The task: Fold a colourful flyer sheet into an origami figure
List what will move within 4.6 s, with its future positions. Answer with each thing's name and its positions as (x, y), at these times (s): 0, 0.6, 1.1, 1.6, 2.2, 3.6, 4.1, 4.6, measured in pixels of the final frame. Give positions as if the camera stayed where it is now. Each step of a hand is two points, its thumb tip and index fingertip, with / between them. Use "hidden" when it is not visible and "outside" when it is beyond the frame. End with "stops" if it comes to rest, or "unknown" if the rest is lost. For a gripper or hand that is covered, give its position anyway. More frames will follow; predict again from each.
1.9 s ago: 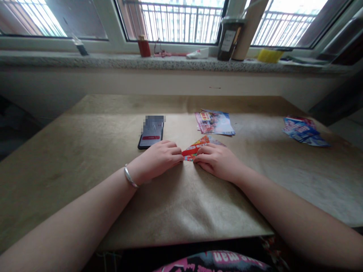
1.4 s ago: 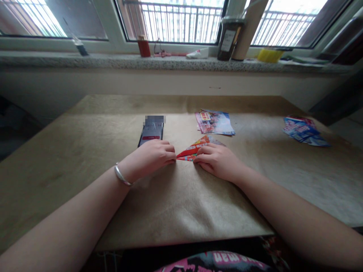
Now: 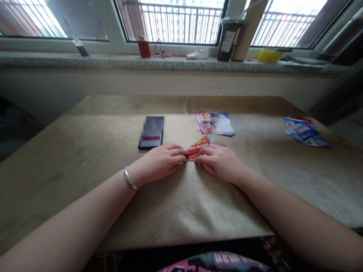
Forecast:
colourful square flyer sheet: (198, 149) (196, 149) (195, 149) (194, 150) (193, 151) (194, 156) stops
left hand: (182, 165)/(188, 163) (182, 168)/(191, 163) (183, 170)/(191, 165) (183, 172)/(192, 164) (183, 171)/(191, 166) (186, 175)/(195, 162) (188, 182)/(195, 160) (187, 176)/(196, 162)
right hand: (201, 162)/(197, 163) (197, 163)/(194, 164) (200, 162)/(198, 164) (205, 159)/(204, 163) (216, 157)/(214, 161) (208, 158)/(207, 152) (207, 161)/(204, 150) (216, 147)/(215, 157)

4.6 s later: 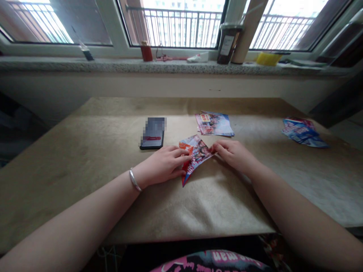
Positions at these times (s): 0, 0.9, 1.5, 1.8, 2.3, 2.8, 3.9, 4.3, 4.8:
colourful square flyer sheet: (195, 155) (194, 157) (193, 158) (193, 157) (193, 155) (194, 148) (195, 145) stops
left hand: (186, 172)/(194, 159) (187, 172)/(186, 157) (180, 163)/(186, 160) (178, 165)/(186, 157) (177, 162)/(179, 158) (175, 159)/(178, 152) (184, 168)/(191, 151) (187, 174)/(194, 154) (184, 171)/(186, 153)
right hand: (212, 146)/(212, 155) (208, 164)/(199, 156) (209, 165)/(201, 160) (209, 168)/(203, 160) (214, 161)/(208, 164) (217, 156)/(217, 160) (208, 152)/(203, 151) (205, 156)/(200, 158) (218, 154)/(214, 158)

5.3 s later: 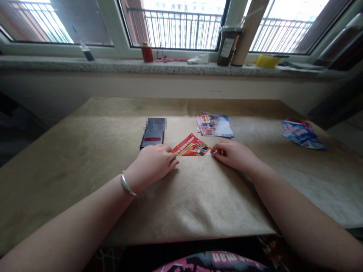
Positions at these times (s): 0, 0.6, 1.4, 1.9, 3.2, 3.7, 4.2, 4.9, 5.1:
left hand: (177, 161)/(172, 161) (170, 157)/(161, 161) (173, 152)/(175, 151) (180, 163)/(188, 160) (179, 169)/(177, 165) (187, 169)/(181, 168) (184, 163)/(177, 169) (181, 157)/(176, 160) (180, 157)/(175, 159)
right hand: (216, 154)/(213, 154) (214, 153)/(212, 152) (213, 151)/(211, 152) (210, 159)/(205, 161) (207, 162)/(204, 164) (205, 162)/(204, 164) (205, 165)/(203, 165) (204, 161)/(199, 163) (202, 162)/(197, 162)

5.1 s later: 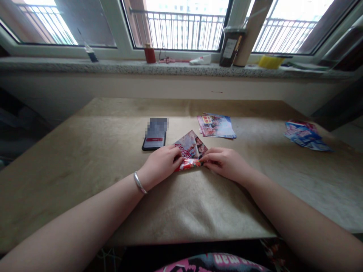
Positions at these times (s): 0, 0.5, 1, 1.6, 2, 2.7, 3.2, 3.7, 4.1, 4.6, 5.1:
left hand: (183, 158)/(178, 161) (182, 157)/(180, 157) (185, 164)/(192, 157) (186, 165)/(189, 161) (188, 166)/(192, 158) (185, 162)/(189, 157) (190, 167)/(192, 155) (192, 168)/(193, 155) (194, 170)/(194, 154) stops
right hand: (205, 164)/(200, 164) (205, 163)/(199, 163) (208, 158)/(203, 157) (207, 159)/(202, 159) (207, 158)/(202, 158) (207, 159)/(202, 158) (207, 158)/(203, 158) stops

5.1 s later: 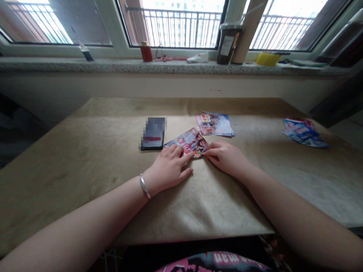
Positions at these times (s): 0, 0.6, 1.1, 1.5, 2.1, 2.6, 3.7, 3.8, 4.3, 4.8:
left hand: (192, 170)/(194, 154) (196, 175)/(198, 155) stops
right hand: (206, 156)/(203, 158) (207, 156)/(203, 158) (205, 159)/(203, 162) (206, 160)/(203, 162) (209, 159)/(206, 160) (215, 157)/(213, 160) (226, 155)/(223, 160) (226, 155)/(222, 160) (213, 158)/(210, 161) (206, 160)/(203, 162)

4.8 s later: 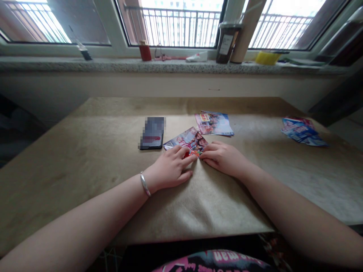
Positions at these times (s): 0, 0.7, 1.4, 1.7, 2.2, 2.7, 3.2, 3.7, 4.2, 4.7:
left hand: (192, 172)/(197, 157) (193, 171)/(198, 158) (195, 163)/(197, 160) (194, 164)/(196, 160) (190, 161)/(191, 161) (188, 160)/(190, 160) (185, 160)/(184, 162) (178, 161)/(180, 164) (177, 162)/(178, 165) (180, 166)/(178, 166)

